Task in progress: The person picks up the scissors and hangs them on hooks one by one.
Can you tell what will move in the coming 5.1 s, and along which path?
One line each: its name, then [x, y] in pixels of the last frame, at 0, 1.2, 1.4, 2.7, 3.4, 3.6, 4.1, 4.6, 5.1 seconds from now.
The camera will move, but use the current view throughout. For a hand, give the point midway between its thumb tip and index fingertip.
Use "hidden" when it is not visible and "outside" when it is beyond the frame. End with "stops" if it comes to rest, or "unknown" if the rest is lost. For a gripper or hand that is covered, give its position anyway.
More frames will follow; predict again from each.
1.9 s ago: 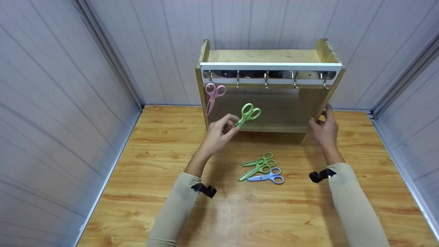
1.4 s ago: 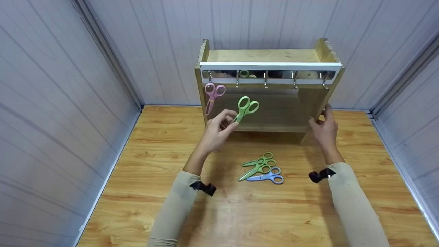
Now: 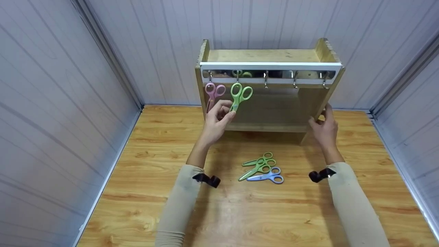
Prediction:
left hand: [232, 108] [233, 107] [233, 107] [233, 109] [233, 110] [232, 111] [229, 114] [226, 120] [226, 126]

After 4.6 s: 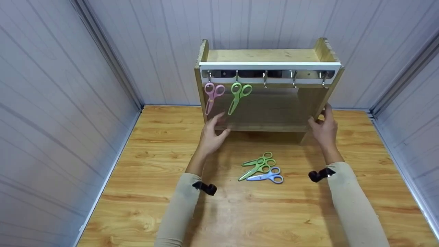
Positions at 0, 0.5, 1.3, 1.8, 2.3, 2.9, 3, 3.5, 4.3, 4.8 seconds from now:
left hand: [225, 120] [225, 126] [234, 134] [240, 140] [246, 145] [251, 152] [251, 154] [252, 160] [251, 169] [250, 170]

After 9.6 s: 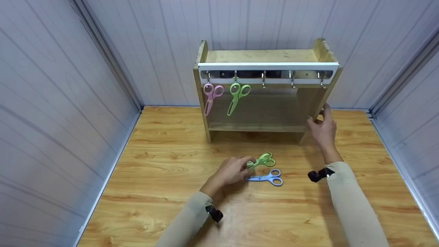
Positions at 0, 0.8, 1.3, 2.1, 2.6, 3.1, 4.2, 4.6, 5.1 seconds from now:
light green scissors: [259, 162] [260, 159] [261, 155] [262, 149] [263, 143] [264, 137] [263, 122] [262, 117] [263, 112]
left hand: [251, 165] [251, 160] [252, 157] [253, 151] [253, 148] [255, 143] [254, 129] [254, 125] [255, 119]

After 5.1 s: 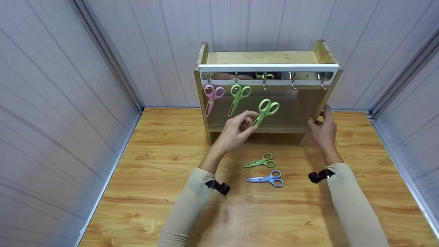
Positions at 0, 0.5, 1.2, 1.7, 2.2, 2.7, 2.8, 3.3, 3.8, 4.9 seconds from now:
light green scissors: [263, 113] [265, 109] [265, 103] [263, 100] stops
left hand: [256, 121] [257, 116] [258, 111] [256, 108] [256, 108] [256, 109] [256, 110] [254, 114] [252, 117] [250, 116]

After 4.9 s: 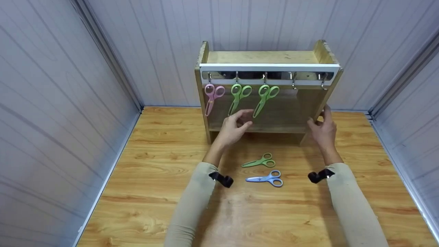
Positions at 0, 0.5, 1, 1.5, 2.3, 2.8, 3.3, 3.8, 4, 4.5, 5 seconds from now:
left hand: [250, 116] [249, 117] [248, 121] [247, 128] [248, 137] [249, 143] [249, 149] [251, 152] [251, 154] [252, 157] [252, 160]

